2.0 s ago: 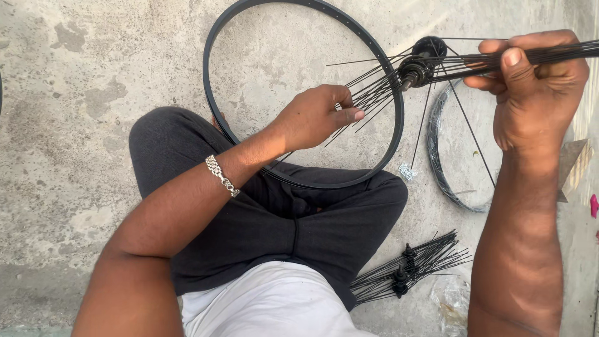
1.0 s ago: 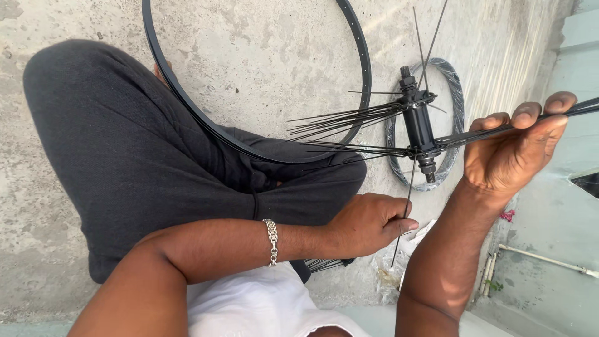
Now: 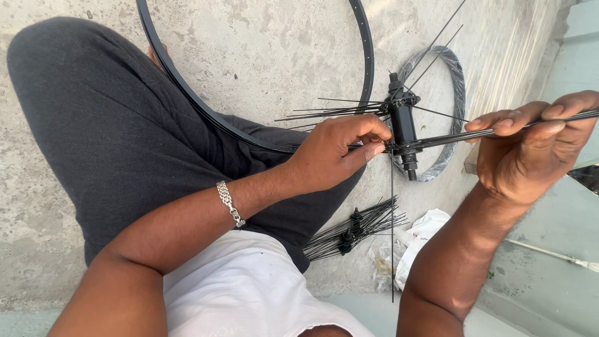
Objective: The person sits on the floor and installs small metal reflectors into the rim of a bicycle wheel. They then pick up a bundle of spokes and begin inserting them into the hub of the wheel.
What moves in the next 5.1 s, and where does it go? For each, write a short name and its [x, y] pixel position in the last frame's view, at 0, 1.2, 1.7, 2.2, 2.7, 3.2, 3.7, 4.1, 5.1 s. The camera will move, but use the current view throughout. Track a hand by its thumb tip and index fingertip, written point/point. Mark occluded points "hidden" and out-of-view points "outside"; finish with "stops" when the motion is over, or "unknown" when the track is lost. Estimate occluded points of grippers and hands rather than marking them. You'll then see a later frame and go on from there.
black wheel hub with loose spokes: [402, 124] [423, 101] [456, 84] [461, 78] [461, 67] [443, 79] [448, 70] [466, 71] [480, 73]
left hand: [381, 148]/[386, 139] [373, 135]/[361, 128] [384, 104]/[362, 96] [395, 114]/[363, 99] [377, 86]/[372, 70] [368, 92]/[367, 91] [363, 92]/[374, 85] [367, 112]/[365, 99] [354, 67]/[367, 65]
right hand: [552, 126]/[545, 120] [568, 85]/[562, 85] outside outside outside outside outside outside outside

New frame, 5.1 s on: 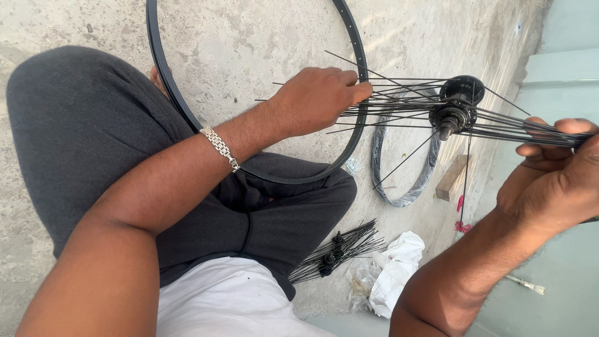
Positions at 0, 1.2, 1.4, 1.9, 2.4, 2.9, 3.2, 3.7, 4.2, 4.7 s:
black wheel hub with loose spokes: [457, 105] [433, 148] [432, 145] [392, 125] [393, 155] [401, 162] [394, 160] [357, 127] [379, 143] [378, 149]
left hand: [346, 92]/[357, 91] [358, 147]/[356, 132] [356, 136]/[355, 125] [380, 144]/[384, 114] [430, 153]/[410, 144] [437, 151]/[418, 146] [429, 148]/[405, 143] [433, 140]/[411, 137] [430, 142]/[410, 135] [435, 146]/[425, 139]
right hand: [597, 152]/[567, 142] outside/[557, 190] outside/[553, 189] [524, 130]/[471, 122] [476, 136]/[472, 123] [472, 145]/[483, 141] [466, 149]/[467, 154] [372, 163]/[357, 162] [386, 151]/[395, 142] [387, 146]/[399, 144]

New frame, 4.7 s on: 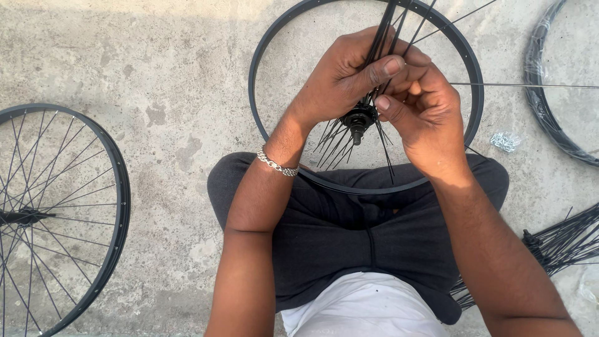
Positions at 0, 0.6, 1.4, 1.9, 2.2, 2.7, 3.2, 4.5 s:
black wheel hub with loose spokes: [360, 109] [363, 109] [365, 108] [351, 102] [333, 100] [323, 107] [363, 123] [366, 124]
left hand: [396, 68]/[412, 64] [409, 68]/[429, 51] [405, 56]/[421, 57] [378, 54]/[393, 59] [335, 56]/[362, 62] [327, 64]/[352, 70] [398, 101]/[399, 106] [357, 71]/[377, 108]
right hand: [379, 98]/[388, 88] [383, 101]/[388, 98] [413, 100]/[410, 95] [509, 87]/[506, 84] [533, 118]/[530, 118] [403, 147]/[398, 141] [441, 40]/[416, 43] [431, 42]/[430, 27]

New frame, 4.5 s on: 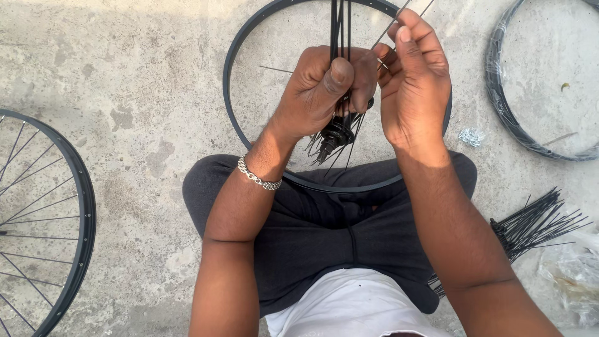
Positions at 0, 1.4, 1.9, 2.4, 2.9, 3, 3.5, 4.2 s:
black wheel hub with loose spokes: [343, 122] [332, 124] [324, 126] [332, 119] [329, 118] [330, 118] [331, 115] [339, 117]
left hand: [337, 71]/[355, 106] [318, 73]/[343, 103] [331, 80]/[353, 101] [339, 60]/[364, 83] [335, 53]/[374, 54] [335, 55]/[376, 36] [325, 47]/[376, 30] [321, 31]/[355, 55]
right hand: [407, 37]/[405, 20] [340, 135]/[344, 131] [406, 69]/[389, 59] [358, 84]/[359, 82] [344, 107]/[347, 103] [345, 105]/[350, 105] [351, 95]/[357, 94] [345, 100]/[354, 90]

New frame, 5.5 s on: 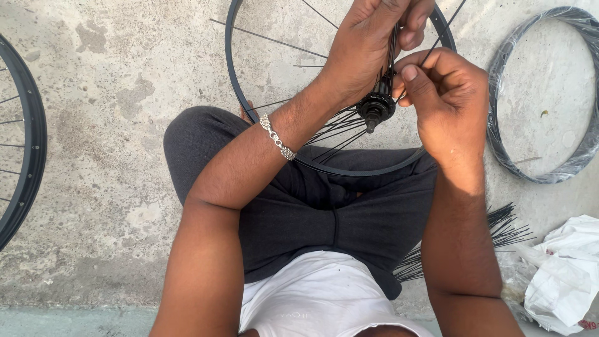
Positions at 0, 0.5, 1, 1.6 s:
black wheel hub with loose spokes: [379, 97] [377, 93] [375, 92] [372, 86]
left hand: outside/[413, 29] outside/[415, 23] outside/[422, 6] outside/[416, 3]
right hand: [406, 73]/[403, 78] [390, 79]/[405, 60] [389, 75]/[411, 49] [408, 70]/[417, 70]

